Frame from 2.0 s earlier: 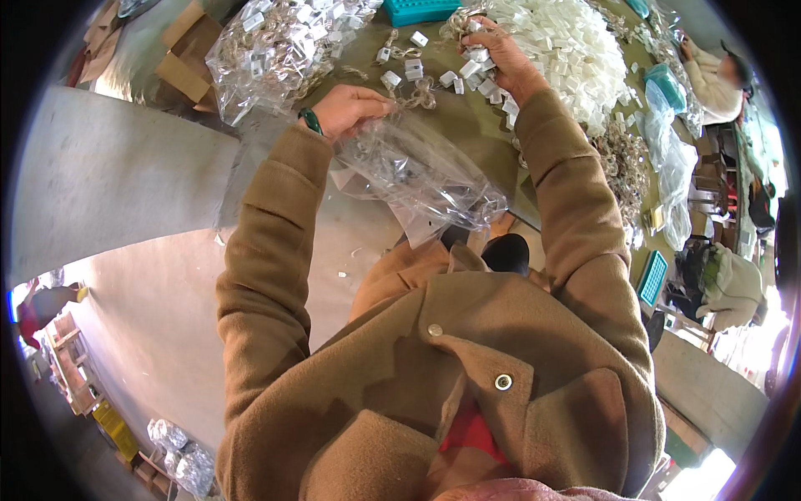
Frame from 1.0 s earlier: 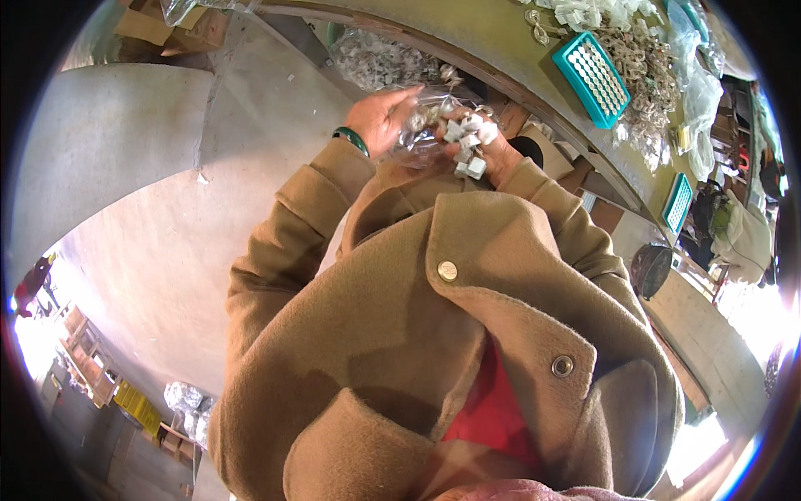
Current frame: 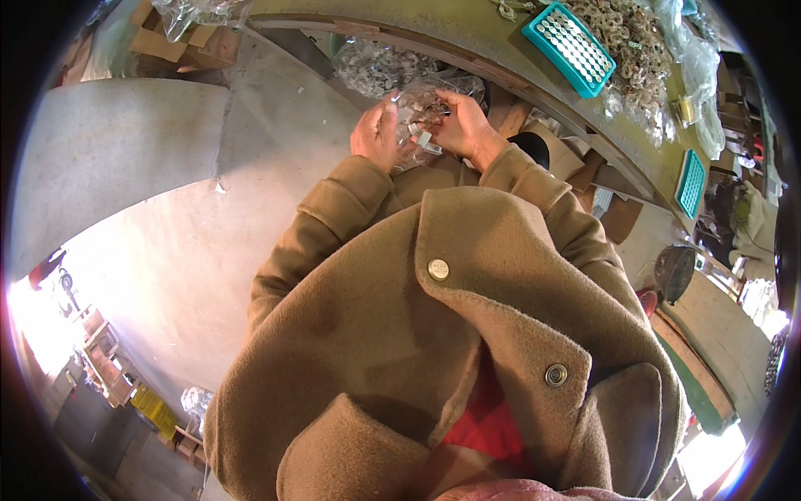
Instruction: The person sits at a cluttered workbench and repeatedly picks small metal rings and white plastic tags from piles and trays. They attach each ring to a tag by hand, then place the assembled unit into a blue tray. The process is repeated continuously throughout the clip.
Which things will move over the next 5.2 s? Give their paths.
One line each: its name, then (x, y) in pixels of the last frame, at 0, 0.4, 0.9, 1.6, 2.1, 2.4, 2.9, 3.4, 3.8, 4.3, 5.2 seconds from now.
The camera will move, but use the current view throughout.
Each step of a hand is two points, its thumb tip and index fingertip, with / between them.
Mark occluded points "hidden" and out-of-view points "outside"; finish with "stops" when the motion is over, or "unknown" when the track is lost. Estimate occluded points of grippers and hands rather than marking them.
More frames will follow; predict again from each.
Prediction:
clear plastic bag: (428, 118) (430, 117) (433, 114) (421, 108) (425, 109) (416, 106) (403, 116) (395, 113) (331, 55) outside outside
bunch of white cases with coiled wires: outside outside outside outside outside (435, 32) (401, 101) hidden hidden hidden hidden
left hand: (390, 107)/(391, 95) (392, 110)/(392, 101) (396, 106)/(403, 100) (388, 103)/(392, 97) (378, 92)/(394, 105) (358, 78)/(374, 78) (379, 94)/(388, 94) (335, 91)/(356, 85) (188, 64)/(229, 38) outside outside
right hand: (437, 92)/(421, 98) (435, 129)/(434, 106) outside outside outside (434, 6)/(411, 20) (386, 83)/(377, 97) (439, 96)/(452, 60) outside unknown

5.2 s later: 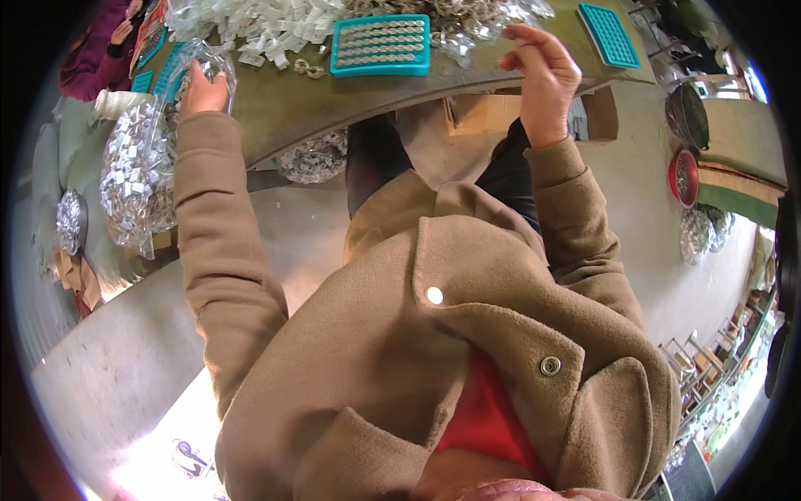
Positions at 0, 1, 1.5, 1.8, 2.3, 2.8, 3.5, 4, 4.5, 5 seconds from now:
clear plastic bag: (200, 78) (208, 124) stops
coiled LED wire: (308, 68) (315, 72) (301, 75) (314, 91) (265, 141) (296, 137) (374, 135) (379, 127) (337, 108) (317, 103)
left hand: (221, 70)/(192, 63) (308, 73)/(303, 63) (296, 58)/(303, 58) (316, 76)/(325, 77) (246, 127)/(257, 129) (297, 128)/(298, 124) (371, 141)/(375, 138) (287, 62)/(274, 73) (280, 82)/(292, 83) (296, 97)/(299, 85)
right hand: (521, 43)/(510, 30) (339, 19)/(340, 20) (322, 30)/(314, 22) (327, 58)/(320, 53) (293, 108)/(265, 94) (319, 105)/(318, 93) (381, 118)/(379, 111) (377, 120)/(380, 117) (334, 100)/(338, 99) (315, 81)/(317, 83)

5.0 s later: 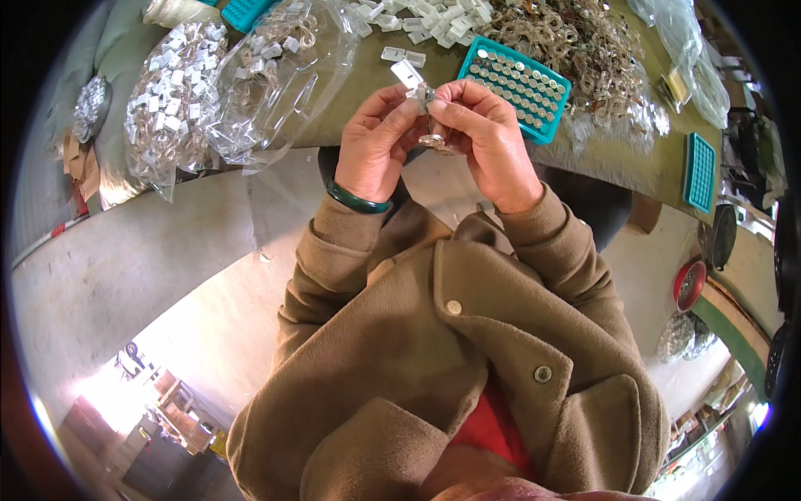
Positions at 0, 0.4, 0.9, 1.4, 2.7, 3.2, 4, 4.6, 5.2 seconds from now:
coiled LED wire: (431, 130) (429, 139) (427, 144) (428, 141) (450, 139) (466, 156) (492, 170) (509, 180) (505, 183)
white hinged plastic battery case: (412, 81) (419, 81) (411, 85) (409, 84) (408, 103) (441, 113) (488, 129) (493, 133) (497, 134)
left hand: (405, 105)/(411, 89) (414, 109)/(411, 82) (407, 113)/(403, 86) (404, 115)/(405, 88) (388, 108)/(409, 93) (439, 127)/(449, 122) (482, 147)/(491, 139) (488, 150)/(497, 138) (492, 151)/(496, 139)
right hand: (439, 104)/(439, 105) (435, 109)/(437, 114) (429, 119)/(431, 112) (429, 119)/(426, 105) (439, 128)/(444, 106) (555, 138)/(557, 132) (537, 124)/(533, 110) (519, 154)/(529, 143) (507, 156)/(511, 147)

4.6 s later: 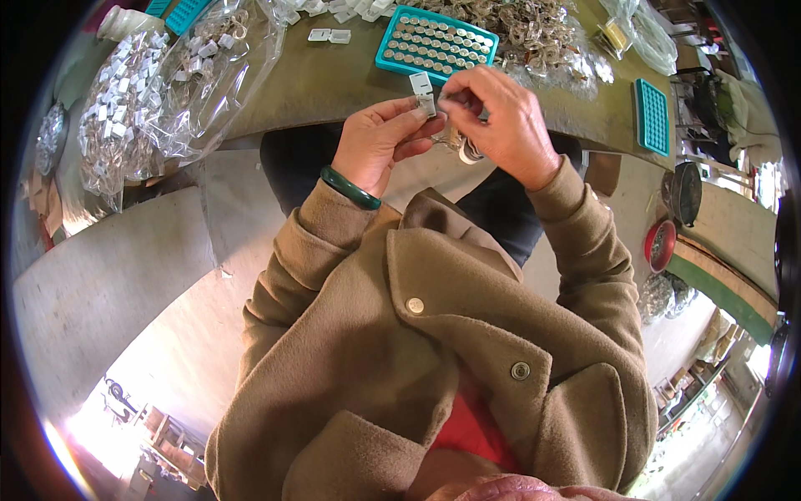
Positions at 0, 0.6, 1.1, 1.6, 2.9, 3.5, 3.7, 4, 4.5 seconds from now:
coiled LED wire: (446, 139) (442, 143) (441, 127) (438, 133) (444, 138) (435, 159) (440, 150) (431, 153) (454, 171)
white hinged plastic battery case: (423, 94) (426, 94) (425, 81) (413, 89) (421, 86) (432, 105) (430, 105) (434, 116) (466, 147)
left hand: (419, 110)/(428, 101) (423, 112)/(429, 102) (422, 102)/(430, 89) (411, 98)/(421, 102) (411, 107)/(424, 97) (406, 108)/(428, 114) (400, 102)/(425, 108) (413, 105)/(434, 115) (455, 137)/(466, 144)
right hand: (450, 108)/(459, 94) (439, 113)/(441, 102) (441, 101)/(438, 92) (453, 75)/(451, 64) (430, 89)/(429, 79) (434, 90)/(410, 91) (435, 96)/(412, 91) (444, 136)/(428, 99) (478, 156)/(478, 126)

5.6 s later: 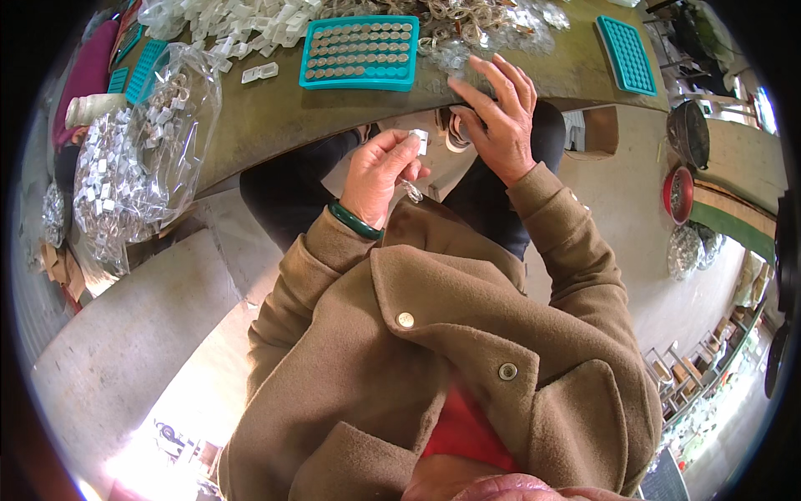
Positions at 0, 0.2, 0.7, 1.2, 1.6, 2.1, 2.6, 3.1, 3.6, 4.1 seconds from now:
coiled LED wire: (412, 190) (411, 190) (408, 181) (377, 183) (366, 179) (356, 166) (347, 143) (299, 154) (291, 149) (292, 119)
white hinged plastic battery case: (418, 142) (417, 141) (409, 128) (393, 125) (382, 122) (363, 99) (324, 109) hidden hidden hidden
coiled LED wire: hidden hidden hidden hidden hidden hidden hidden outside outside (291, 21)
left hand: (414, 137)/(423, 143) (412, 136)/(423, 143) (390, 122)/(416, 132) (374, 118)/(397, 123) (366, 115)/(381, 128) (346, 94)/(368, 96) (311, 90)/(330, 91) (270, 80)/(287, 77) (257, 84)/(273, 73) (265, 61)/(271, 55)
right hand: (459, 112)/(454, 83) (462, 111)/(456, 97) (449, 108)/(441, 101) (408, 123)/(401, 118) (401, 124)/(398, 115) (395, 64)/(387, 55) outside outside outside outside

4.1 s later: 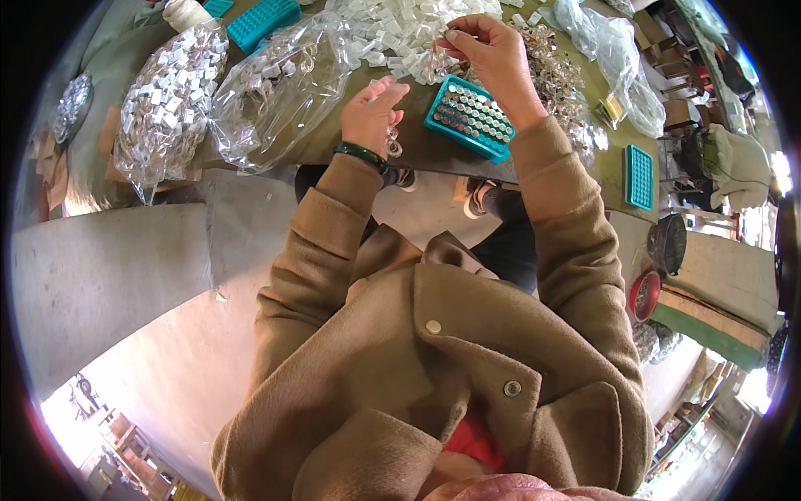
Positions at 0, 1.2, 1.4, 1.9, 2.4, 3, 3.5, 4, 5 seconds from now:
coiled LED wire: (393, 142) (395, 132) (379, 132) (390, 130) (358, 153) (360, 171) (405, 208) (400, 217) (406, 216)
coiled LED wire: (438, 65) (415, 73) (412, 63) (410, 86) (416, 82) (429, 131) (436, 158) (443, 175) (451, 157)
coiled LED wire: hidden hidden (384, 68) (387, 90) (357, 108) (371, 119) (363, 116) stops
left hand: (401, 83)/(396, 79) (392, 66)/(393, 75) (370, 66)/(371, 78) (376, 66)/(377, 87) (345, 88)/(352, 102) (360, 105)/(353, 111) (431, 134)/(435, 139) (434, 148)/(440, 163) (448, 152)/(448, 149)
right hand: (455, 30)/(449, 28) (430, 64)/(434, 53) (439, 56)/(440, 48) (427, 67)/(430, 60) (442, 54)/(445, 57) (455, 74)/(447, 73) (449, 120)/(443, 117) (459, 151)/(453, 139) (463, 146)/(461, 141)

